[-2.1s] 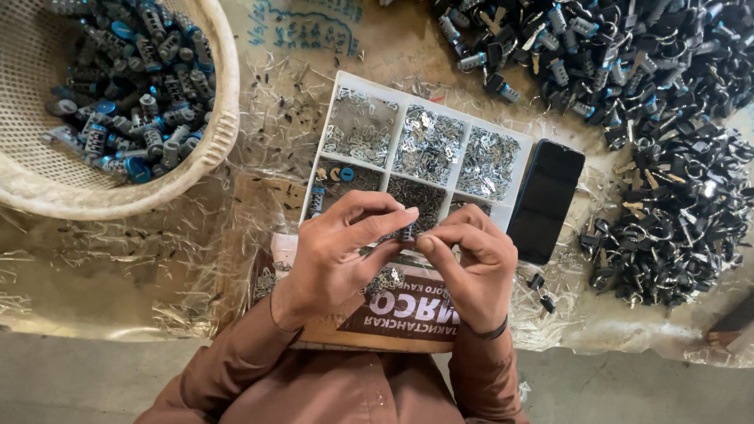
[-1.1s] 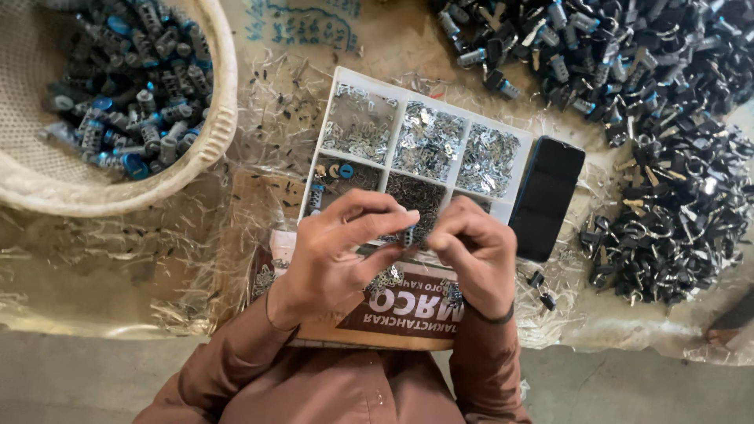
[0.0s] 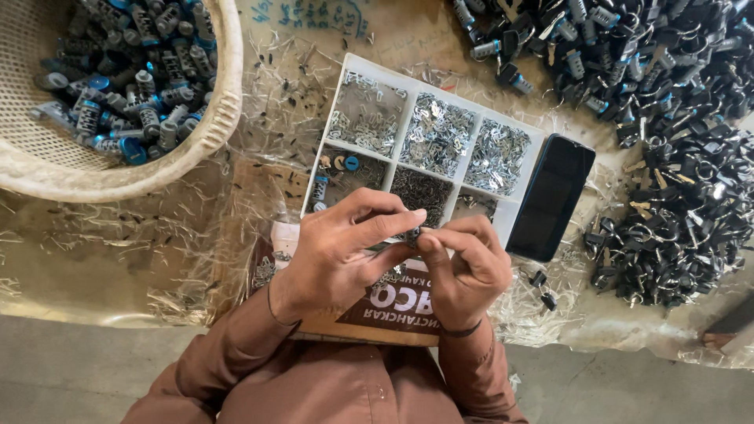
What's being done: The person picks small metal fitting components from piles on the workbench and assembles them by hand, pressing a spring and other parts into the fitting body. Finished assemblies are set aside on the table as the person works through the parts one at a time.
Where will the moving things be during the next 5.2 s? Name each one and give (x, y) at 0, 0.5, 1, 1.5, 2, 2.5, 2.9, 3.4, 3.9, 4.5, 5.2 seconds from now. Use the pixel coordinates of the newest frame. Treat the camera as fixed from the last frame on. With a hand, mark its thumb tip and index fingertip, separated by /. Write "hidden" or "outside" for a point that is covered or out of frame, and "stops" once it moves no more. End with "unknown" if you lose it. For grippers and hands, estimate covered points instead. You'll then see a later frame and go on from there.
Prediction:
grey lock cylinder with blue cap: (413, 234) (417, 235) (412, 222) (408, 222) (404, 229) (402, 228) (400, 227) (405, 230) (402, 221) (400, 222) (411, 297)
left hand: (410, 250)/(420, 212) (409, 252)/(418, 211) (406, 238)/(414, 198) (405, 238)/(406, 203) (401, 240)/(408, 206) (394, 236)/(407, 203) (400, 242)/(398, 203) (402, 244)/(403, 205) (400, 240)/(400, 197) (394, 234)/(400, 198) (408, 311)/(418, 278)
right hand: (422, 235)/(431, 231) (434, 229)/(436, 228) (428, 196)/(435, 182) (425, 193)/(433, 185) (418, 228)/(424, 216) (413, 226)/(420, 217) (420, 221)/(421, 220) (430, 220)/(443, 209) (431, 214)/(436, 212) (415, 227)/(422, 219) (411, 295)/(432, 260)

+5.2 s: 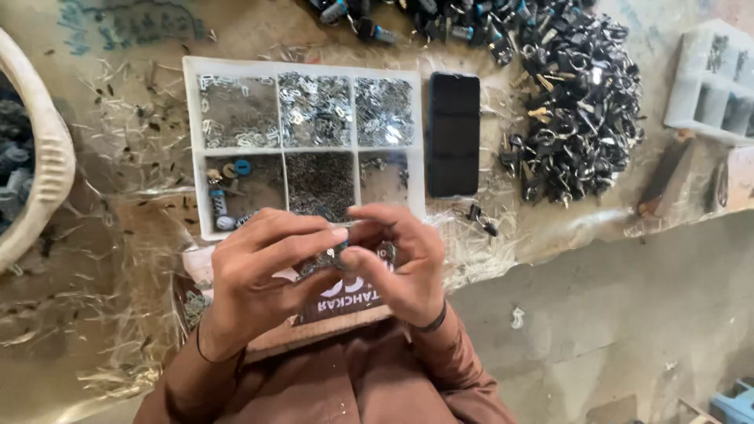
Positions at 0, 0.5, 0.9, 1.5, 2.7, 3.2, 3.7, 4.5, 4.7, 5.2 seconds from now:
grey lock cylinder with blue cap: (341, 253) (236, 335) (292, 348) (334, 344) (348, 340) (324, 332) (343, 338) (348, 340) (348, 335) (354, 332)
left hand: (346, 269)/(338, 231) (265, 346)/(223, 319) (296, 358)/(276, 333) (334, 358)/(329, 329) (342, 351)/(343, 325) (322, 346)/(317, 318) (338, 351)/(338, 321) (342, 356)/(343, 324) (340, 350)/(345, 323) (346, 350)/(358, 329)
right hand: (347, 254)/(355, 213) (344, 330)/(357, 303) (336, 345)/(353, 292) (368, 322)/(372, 312) (363, 327)/(362, 329) (339, 324)/(343, 284) (380, 362)/(384, 354) (363, 325)/(379, 327) (364, 325)/(387, 336) (376, 330)/(400, 332)

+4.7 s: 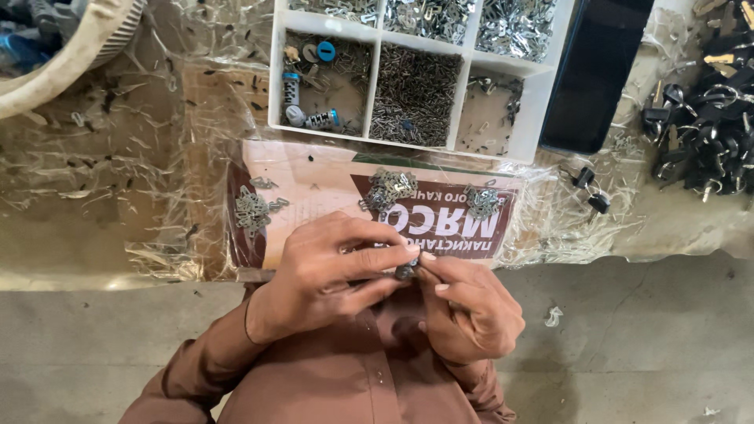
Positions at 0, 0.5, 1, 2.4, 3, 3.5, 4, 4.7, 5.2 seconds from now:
grey lock cylinder with blue cap: (406, 270) (414, 267) (423, 265) (434, 282) (424, 287) (420, 281) (426, 282) (425, 288) (423, 291)
left hand: (391, 285)/(408, 253) (399, 286)/(425, 263) (405, 284)/(429, 263) (426, 297)/(439, 266) (417, 306)/(426, 266) (403, 296)/(419, 260) (413, 296)/(427, 262) (411, 303)/(426, 269) (408, 304)/(424, 273)
right hand: (422, 266)/(451, 285) (433, 276)/(463, 285) (432, 282)/(455, 294) (423, 288)/(431, 283) (455, 285)/(474, 293) (433, 277)/(446, 276) (431, 289)/(444, 270) (424, 299)/(443, 288) (423, 298)/(443, 291)

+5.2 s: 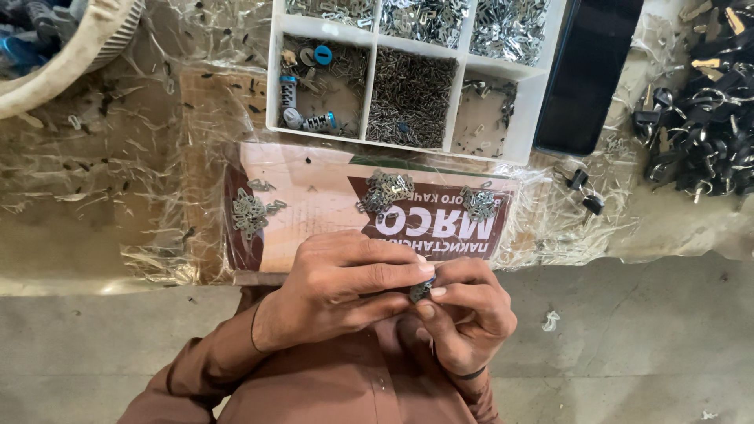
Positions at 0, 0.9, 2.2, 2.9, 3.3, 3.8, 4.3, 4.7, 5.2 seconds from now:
grey lock cylinder with blue cap: (421, 290) (421, 293) (437, 292) (444, 281) (444, 270) (437, 278) (431, 286) (397, 277) (355, 258)
left hand: (405, 303)/(421, 272) (402, 307)/(423, 276) (426, 302)/(442, 272) (428, 286)/(442, 268) (420, 288)/(441, 272) (436, 295)/(443, 279) (423, 297)/(432, 266) (389, 283)/(390, 257) (365, 275)/(347, 233)
right hand: (420, 298)/(440, 290) (419, 296)/(435, 291) (447, 286)/(450, 270) (439, 286)/(448, 274) (442, 286)/(449, 281) (440, 293)/(443, 276) (466, 292)/(446, 269) (424, 279)/(442, 253) (392, 281)/(390, 257)

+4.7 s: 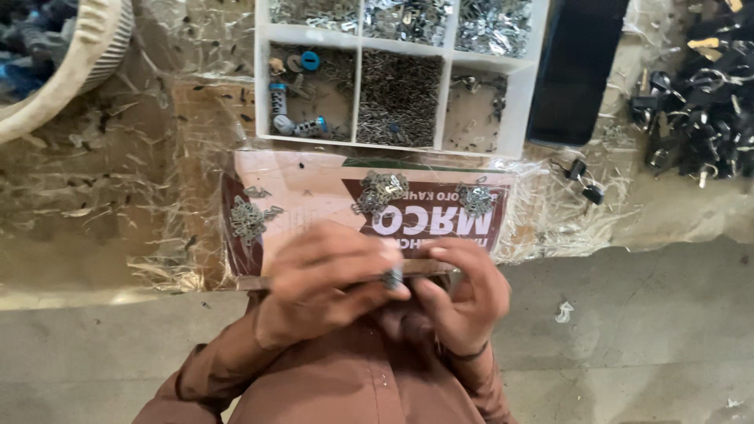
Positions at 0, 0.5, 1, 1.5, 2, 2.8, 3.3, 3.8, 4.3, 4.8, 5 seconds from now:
grey lock cylinder with blue cap: (394, 276) (351, 258) (404, 281) (408, 286) (416, 280) (220, 264) (283, 275) (319, 283) (318, 280) (327, 285) (328, 285)
left hand: (387, 281)/(385, 256) (362, 275)/(342, 235) (399, 297)/(401, 261) (404, 302)/(409, 264) (406, 284)/(416, 255) (246, 281)/(197, 247) (300, 292)/(267, 256) (324, 306)/(306, 262) (324, 300)/(306, 262) (328, 299)/(314, 265) (330, 300)/(318, 267)
right hand: (423, 276)/(439, 249) (393, 278)/(389, 256) (440, 290)/(454, 288) (418, 288)/(431, 284) (429, 279)/(436, 258) (312, 275)/(316, 235) (363, 280)/(368, 262) (359, 298)/(356, 289) (383, 285)/(390, 276) (347, 276)/(358, 275) (353, 270)/(361, 270)

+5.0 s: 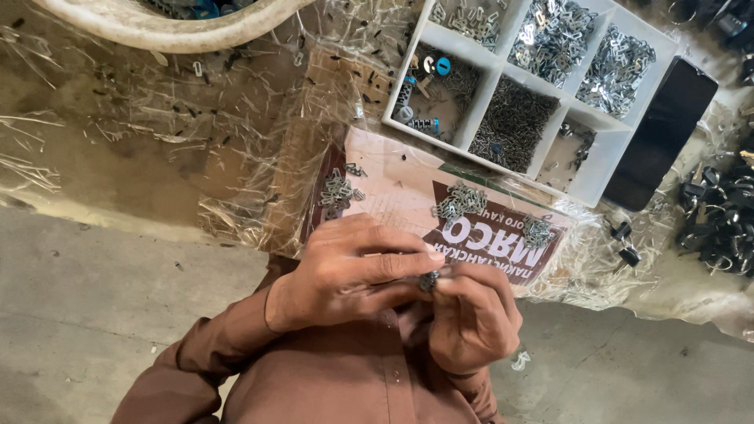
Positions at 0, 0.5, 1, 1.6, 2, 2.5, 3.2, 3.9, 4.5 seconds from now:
grey lock cylinder with blue cap: (428, 280) (369, 251) (362, 238) (434, 280) (436, 281) (468, 283) (509, 287) (500, 283) (501, 291)
pair of black-headed keys on a ring: (626, 243) (626, 243) (626, 243) (626, 243) (626, 243) (626, 243) (549, 317) (505, 289) (493, 291)
left hand: (418, 295)/(432, 261) (363, 264)/(360, 236) (364, 251)/(358, 214) (420, 295)/(437, 259) (425, 294)/(440, 257) (441, 293)/(470, 283) (496, 290)/(518, 277) (490, 288)/(504, 275) (495, 301)/(498, 279)
right hand: (435, 272)/(447, 274) (392, 250)/(409, 231) (397, 286)/(394, 279) (443, 290)/(462, 287) (437, 292)/(442, 283) (467, 318)/(475, 292) (585, 310)/(595, 298) (524, 290)/(537, 282) (503, 294)/(523, 285)

